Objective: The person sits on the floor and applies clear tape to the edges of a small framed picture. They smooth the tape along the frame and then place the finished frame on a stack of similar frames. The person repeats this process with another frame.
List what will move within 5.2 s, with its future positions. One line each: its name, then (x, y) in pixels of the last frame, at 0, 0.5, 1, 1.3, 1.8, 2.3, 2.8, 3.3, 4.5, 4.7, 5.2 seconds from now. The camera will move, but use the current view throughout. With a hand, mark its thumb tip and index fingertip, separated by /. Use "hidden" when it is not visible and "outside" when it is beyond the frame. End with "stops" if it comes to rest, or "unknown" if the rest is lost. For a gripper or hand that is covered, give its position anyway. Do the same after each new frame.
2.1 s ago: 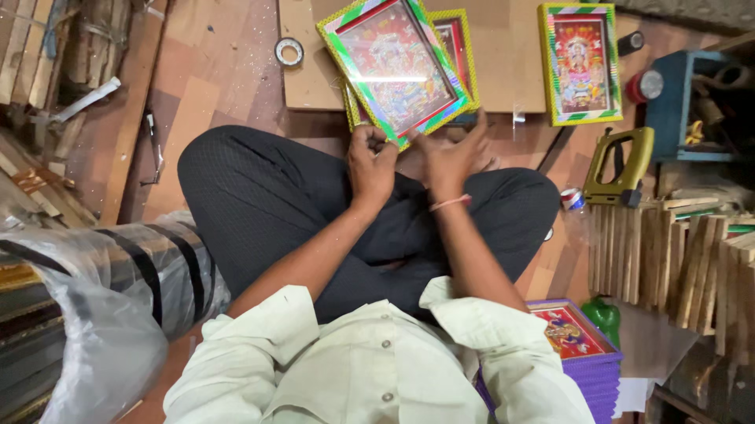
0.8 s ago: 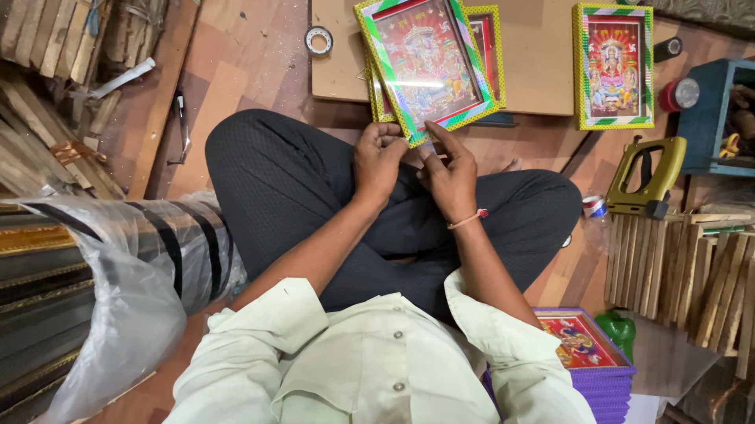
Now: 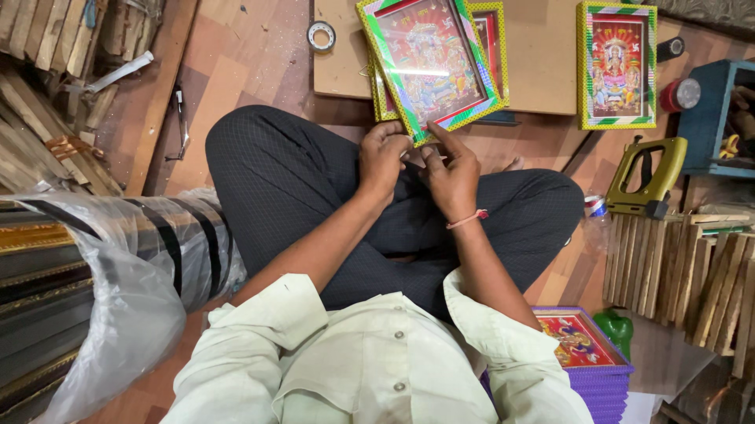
yellow framed picture with green striped trim: (429, 61) (427, 57) (427, 58) (430, 59) (545, 33) (622, 68) stops
yellow framed deity picture: (490, 45) (490, 45) (490, 45) (490, 45) (490, 45) (490, 45) (450, 64) (440, 64) (436, 62) stops
small roll of green striped tape: (405, 153) (396, 152) (398, 154) (399, 155) (383, 150) (376, 140) (388, 144) (408, 166) (401, 146) (380, 132) (381, 136)
left hand: (405, 139)/(409, 131) (399, 131)/(406, 133) (419, 134)/(414, 145) (406, 129)/(408, 140) (388, 118)/(392, 123) (375, 114)/(373, 112) (392, 121)/(379, 101) (408, 153)/(392, 124) (421, 145)/(406, 151) (403, 125)/(381, 135) (404, 130)/(387, 128)
right hand: (426, 151)/(429, 123) (428, 155)/(430, 129) (547, 86)/(552, 68) (510, 100)/(519, 99) (536, 94)/(544, 98) (609, 103)/(609, 104) (468, 110)/(503, 61) (486, 98)/(516, 45) (457, 124)/(458, 119) (514, 81)/(513, 83) (511, 87)/(508, 86)

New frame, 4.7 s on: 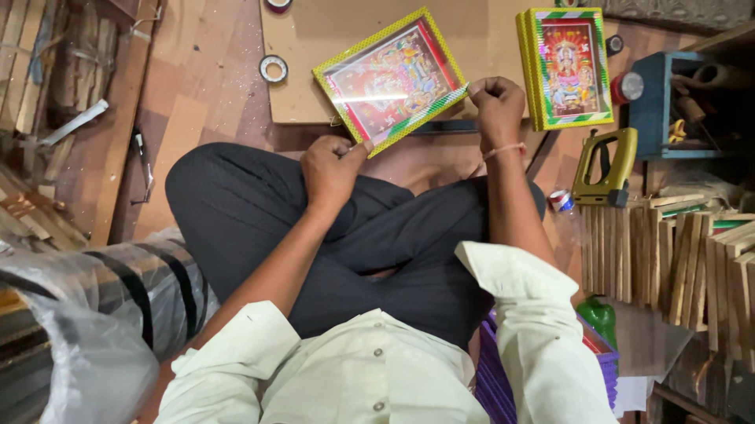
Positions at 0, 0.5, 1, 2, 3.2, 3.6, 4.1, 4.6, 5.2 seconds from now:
small roll of green striped tape: (347, 152) (349, 155) (349, 155) (353, 152) hidden hidden hidden (353, 155) (367, 169)
left hand: (368, 143)/(349, 154) (371, 147)/(354, 147) (370, 146)/(355, 146) (373, 144)/(359, 143) (367, 141)/(358, 138) (370, 141)/(357, 137) (361, 143)/(357, 138) (350, 131)/(357, 131) (327, 62)/(309, 66)
right hand: (471, 89)/(471, 91) (469, 95)/(467, 94) (467, 93)/(468, 94) (468, 86)/(473, 82) (486, 93)/(497, 91) (462, 103)/(473, 81) (381, 154)/(379, 123) (380, 156)/(379, 128) (455, 101)/(459, 103)

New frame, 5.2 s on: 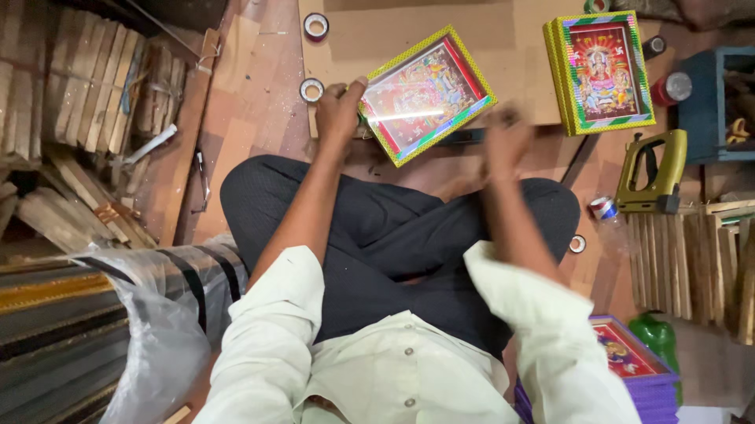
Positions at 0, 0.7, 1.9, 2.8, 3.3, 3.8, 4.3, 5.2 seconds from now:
yellow framed deity picture: (426, 95) (410, 89) stops
small roll of green striped tape: (399, 180) (415, 196) (415, 180) (396, 161) (396, 162) (395, 160) (394, 161) hidden
left hand: (361, 81)/(345, 86) (416, 169)/(402, 154) (434, 183)/(414, 154) (417, 155)/(398, 158) (417, 156)/(399, 156) (416, 155)/(399, 156) stops
right hand: (486, 111)/(490, 113) (463, 110)/(462, 101) (440, 168)/(436, 169) (485, 121)/(484, 121) (486, 122)/(486, 123) (485, 121)/(487, 124) (484, 114)/(488, 111) (454, 130)/(501, 118)

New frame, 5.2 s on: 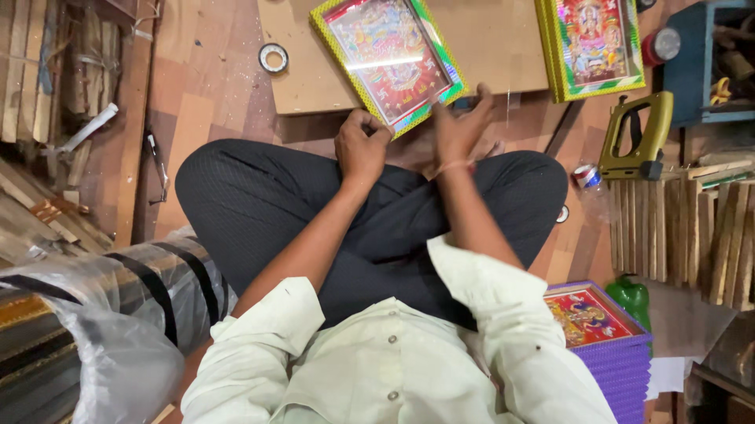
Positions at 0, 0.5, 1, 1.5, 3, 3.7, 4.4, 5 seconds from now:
small roll of green striped tape: hidden hidden hidden hidden hidden (391, 165) (389, 163) (363, 146)
left hand: (390, 128)/(378, 129) (391, 128)/(374, 127) (394, 125)/(379, 122) (386, 128)/(381, 123) (336, 30)/(319, 40) (388, 166)/(369, 126) (406, 164)/(385, 124) (384, 138)/(368, 151)
right hand: (435, 98)/(484, 84) (499, 74)/(518, 75) (495, 73)/(499, 60) (407, 137)/(404, 108) (408, 132)/(406, 134) (480, 67)/(478, 62) (418, 147)/(413, 147) (481, 63)/(480, 65)

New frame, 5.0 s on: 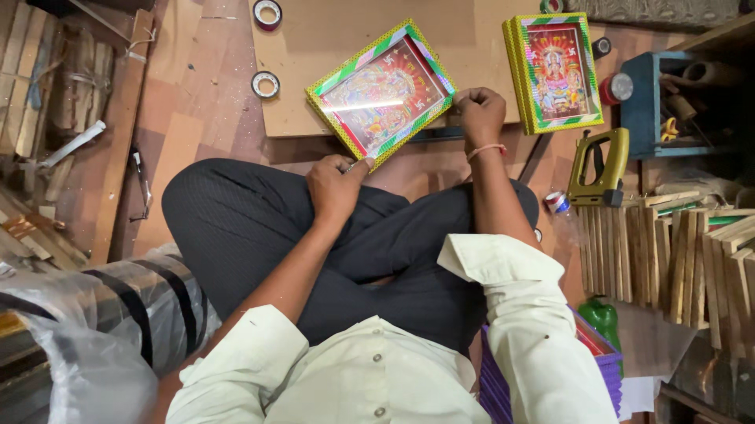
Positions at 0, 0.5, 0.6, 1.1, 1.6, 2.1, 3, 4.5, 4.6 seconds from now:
left hand: (368, 161)/(353, 173) (368, 159)/(350, 158) (368, 158)/(352, 158) (369, 157)/(352, 158) (369, 156)/(351, 156) (370, 158)/(354, 155) (369, 155)/(358, 155) stops
right hand: (459, 96)/(458, 97) (458, 98)/(459, 100) (457, 97)/(458, 99) (459, 96)/(460, 99) (458, 95)/(470, 92) (458, 87)/(460, 88) (391, 140)/(449, 115) (386, 162)/(383, 137) (385, 162)/(381, 137)

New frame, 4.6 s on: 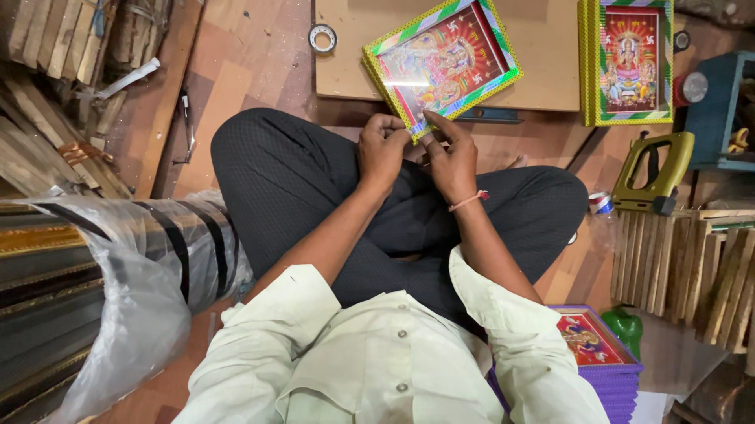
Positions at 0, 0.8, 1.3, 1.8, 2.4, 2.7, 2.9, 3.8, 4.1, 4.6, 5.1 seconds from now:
yellow framed deity picture: (442, 65) (440, 65) (433, 69) (421, 57) (421, 57) (421, 57) (421, 57) (418, 62) stops
small roll of green striped tape: hidden hidden hidden (412, 165) (411, 160) (410, 158) (416, 147) (398, 141) stops
left hand: (405, 131)/(403, 125) (379, 70)/(369, 68) (376, 87)/(369, 86) (410, 159)/(403, 124) (428, 160)/(414, 112) (430, 156)/(412, 136) (427, 152)/(408, 160) (419, 136)/(401, 130) stops
right hand: (426, 139)/(425, 112) (542, 91)/(551, 77) (433, 130)/(429, 122) (502, 85)/(508, 69) (434, 153)/(432, 148) (436, 149)/(433, 149) (451, 133)/(449, 134) (492, 100)/(492, 100) (492, 99)/(492, 98) (485, 99)/(495, 89) (488, 94)/(492, 90)

